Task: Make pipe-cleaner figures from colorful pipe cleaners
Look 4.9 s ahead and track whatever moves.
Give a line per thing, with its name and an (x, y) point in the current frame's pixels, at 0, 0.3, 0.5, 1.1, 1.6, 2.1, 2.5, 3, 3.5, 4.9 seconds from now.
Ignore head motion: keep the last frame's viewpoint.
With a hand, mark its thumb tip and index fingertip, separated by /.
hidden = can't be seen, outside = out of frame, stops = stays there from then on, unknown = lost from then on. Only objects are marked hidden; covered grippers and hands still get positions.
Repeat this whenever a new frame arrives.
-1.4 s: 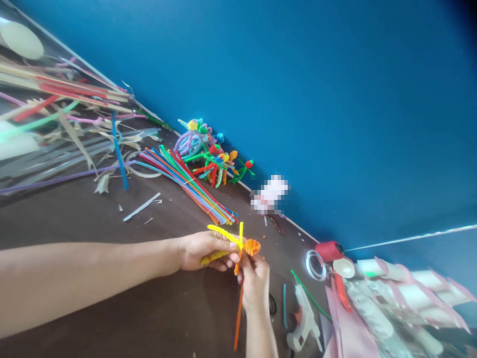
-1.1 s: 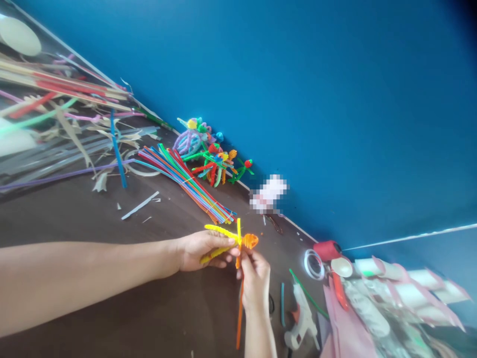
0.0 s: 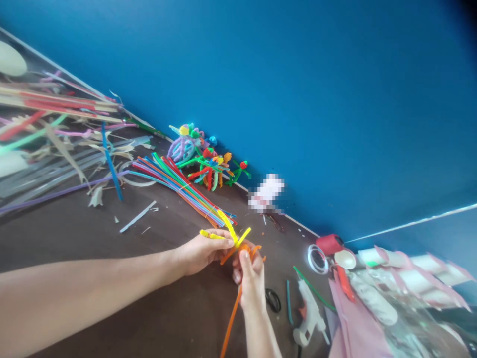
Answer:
yellow and orange pipe-cleaner figure: (238, 247) (234, 241) (236, 243) (236, 251) (237, 252) (236, 253) (235, 255) (234, 255) (233, 255) (231, 238)
left hand: (234, 242)/(234, 243) (231, 236)/(232, 238) (233, 237)/(234, 242) (236, 248)/(234, 248) (235, 251)/(232, 249) (235, 252)/(234, 251) (234, 253)/(234, 253) (233, 252)/(234, 253) (229, 255)/(234, 255) (232, 240)/(227, 238)
right hand: (246, 249)/(241, 244) (243, 251)/(237, 248) (241, 249)/(234, 248) (246, 250)/(241, 251) (247, 252)/(244, 251) (247, 254)/(243, 253) (242, 256)/(239, 254) (245, 256)/(237, 253) (244, 257)/(235, 253) (229, 263)/(226, 267)

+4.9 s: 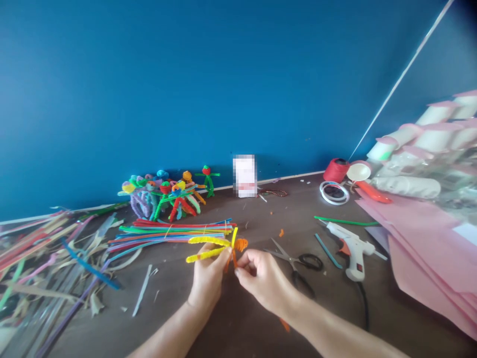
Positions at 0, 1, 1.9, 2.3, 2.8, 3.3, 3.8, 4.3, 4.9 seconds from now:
yellow and orange pipe-cleaner figure: (230, 246) (252, 270) (249, 271) (241, 263) (237, 260) (250, 287) (242, 268) (238, 262) (241, 263)
left hand: (232, 247)/(228, 247) (250, 274)/(251, 272) (249, 274)/(247, 267) (241, 265)/(240, 259) (240, 264)/(237, 259) (251, 292)/(253, 285) (238, 274)/(240, 265) (241, 262)/(239, 256) (245, 267)/(242, 264)
right hand: (239, 269)/(239, 275) (266, 259)/(265, 268) (259, 258)/(255, 262) (258, 254)/(250, 259) (253, 266)/(251, 275) (257, 267)/(257, 275) (249, 258)/(252, 263) (248, 257)/(245, 261) (250, 259)/(255, 270)

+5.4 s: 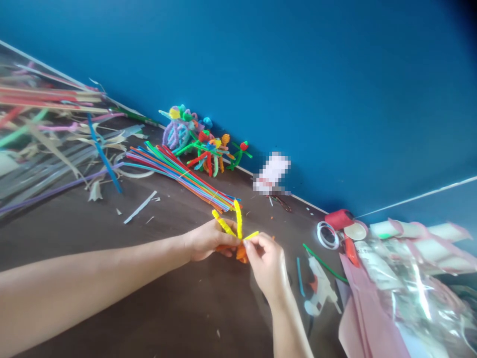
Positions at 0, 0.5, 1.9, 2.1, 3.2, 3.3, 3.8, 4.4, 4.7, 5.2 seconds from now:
yellow and orange pipe-cleaner figure: (239, 241) (236, 237) (239, 238) (240, 239) (254, 272) (256, 269) (249, 246) (251, 265) (248, 254) (241, 245)
left hand: (244, 243)/(242, 239) (241, 240)/(239, 235) (242, 240)/(239, 232) (245, 240)/(241, 234) (262, 291)/(258, 271) (265, 281)/(259, 263) (260, 250)/(251, 241) (259, 283)/(253, 265) (257, 263)/(248, 247) (250, 253)/(249, 246)
right hand: (249, 242)/(246, 252) (249, 248)/(241, 243) (251, 239)/(247, 245) (252, 241)/(243, 245) (267, 270)/(266, 276) (268, 266)/(268, 272) (267, 257)/(259, 268) (266, 265)/(263, 268) (263, 255)/(261, 259) (257, 268)/(246, 268)

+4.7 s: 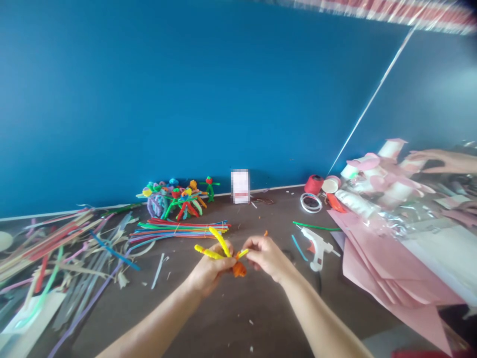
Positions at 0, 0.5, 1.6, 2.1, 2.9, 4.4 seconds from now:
left hand: (237, 261)/(230, 255) (237, 257)/(235, 253) (237, 258)/(236, 259) (238, 270)/(239, 268) (235, 259)/(235, 261) (239, 262)/(238, 264)
right hand: (244, 253)/(244, 256) (244, 264)/(238, 268) (244, 265)/(240, 272) (245, 255)/(246, 261) (242, 263)/(240, 270) (245, 255)/(247, 265)

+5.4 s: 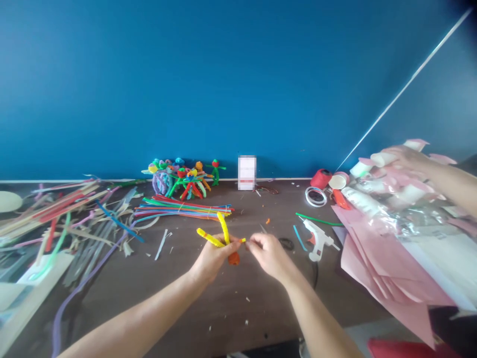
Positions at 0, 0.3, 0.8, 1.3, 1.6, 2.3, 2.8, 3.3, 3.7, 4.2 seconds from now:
right hand: (248, 242)/(251, 255) (247, 251)/(246, 258) (250, 238)/(251, 252) (248, 252)/(248, 262) (251, 246)/(253, 258) (247, 248)/(250, 261) (248, 249)/(252, 264) (254, 236)/(255, 249) (256, 240)/(243, 229) (251, 239)/(253, 247)

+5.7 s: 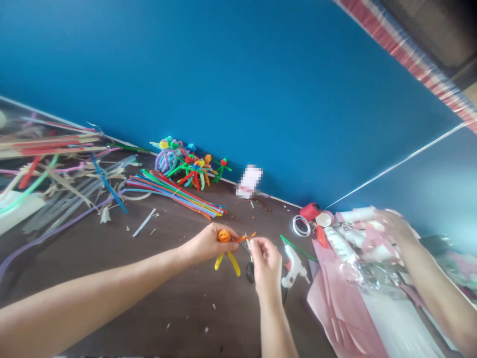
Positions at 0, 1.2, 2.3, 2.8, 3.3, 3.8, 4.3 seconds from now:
left hand: (239, 246)/(240, 244) (236, 244)/(235, 242) (237, 241)/(237, 240) (236, 245)/(235, 245) (235, 249)/(232, 249) stops
right hand: (252, 241)/(250, 244) (243, 245)/(240, 246) (242, 256)/(238, 248) (244, 251)/(240, 255) (242, 242)/(242, 252) (244, 241)/(242, 243) (246, 242)/(246, 236)

